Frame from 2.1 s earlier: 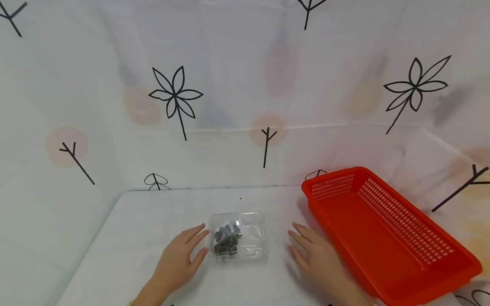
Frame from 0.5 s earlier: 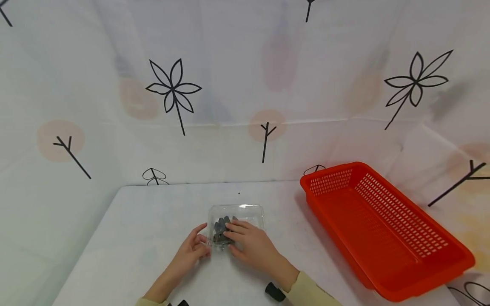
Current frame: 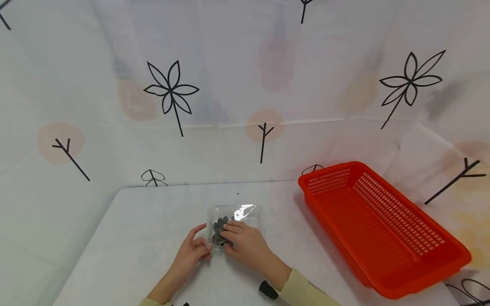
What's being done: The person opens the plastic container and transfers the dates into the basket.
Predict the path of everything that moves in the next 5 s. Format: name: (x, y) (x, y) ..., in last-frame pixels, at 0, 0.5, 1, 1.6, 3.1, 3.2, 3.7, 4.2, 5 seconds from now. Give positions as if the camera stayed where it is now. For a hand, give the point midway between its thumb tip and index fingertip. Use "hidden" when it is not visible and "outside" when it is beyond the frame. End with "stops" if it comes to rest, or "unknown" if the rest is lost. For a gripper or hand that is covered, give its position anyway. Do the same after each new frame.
right hand: (230, 241) (226, 240) (227, 232) (226, 232) (255, 232) (257, 231) (256, 225) (265, 216) (260, 225)

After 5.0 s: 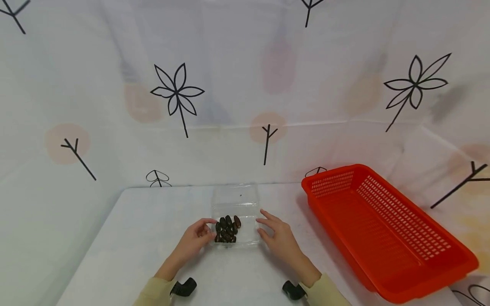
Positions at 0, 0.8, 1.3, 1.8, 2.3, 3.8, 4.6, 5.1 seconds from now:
dark brown date: (237, 222) (237, 222) (237, 222) (238, 222) (236, 226) (239, 227) (279, 195) (339, 200)
right hand: (263, 226) (260, 213) (246, 215) (242, 219) (242, 225) (244, 228) (283, 195) (344, 199)

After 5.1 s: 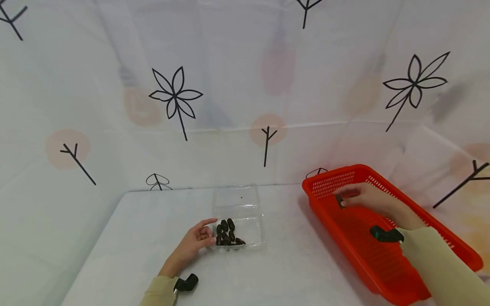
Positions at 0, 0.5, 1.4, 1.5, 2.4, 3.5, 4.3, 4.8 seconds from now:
dark brown date: (340, 201) (354, 219) stops
right hand: (346, 200) (361, 218) (361, 200) (358, 196) (290, 195) (245, 218) (247, 239) (250, 242)

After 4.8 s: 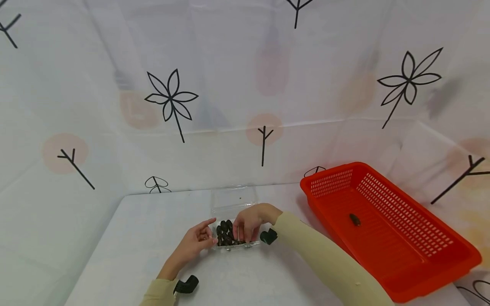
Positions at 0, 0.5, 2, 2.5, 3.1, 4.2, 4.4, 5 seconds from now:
dark brown date: (240, 242) (241, 241) (257, 217) (295, 202) (338, 198) (333, 218) stops
right hand: (249, 242) (250, 244) (262, 218) (302, 203) (344, 199) (355, 203) (352, 198) (327, 187)

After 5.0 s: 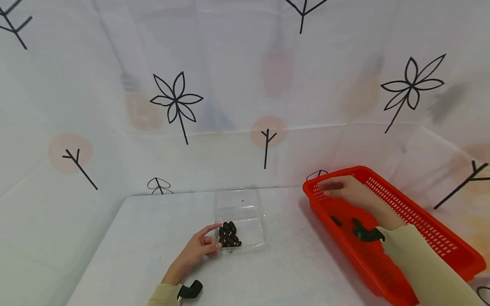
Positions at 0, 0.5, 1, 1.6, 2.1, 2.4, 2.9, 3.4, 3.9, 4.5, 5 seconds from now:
dark brown date: (232, 227) (232, 227) (232, 227) (232, 227) (239, 235) (246, 242) (250, 244) (249, 244) (249, 244) (248, 231) (260, 220)
right hand: (330, 190) (295, 193) (265, 205) (244, 221) (245, 233) (250, 238) (256, 245) (255, 246) (252, 244) (250, 230) (264, 220)

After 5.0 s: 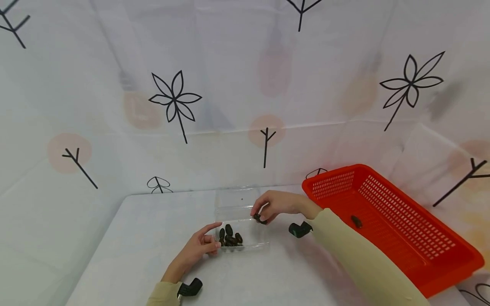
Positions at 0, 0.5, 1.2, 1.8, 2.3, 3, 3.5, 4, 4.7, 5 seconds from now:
dark brown date: (260, 218) (286, 204) (338, 194) (352, 206) (353, 212) stops
right hand: (263, 218) (290, 202) (344, 193) (359, 205) (362, 207) (352, 192) (330, 182) (289, 187) (250, 209) (244, 223)

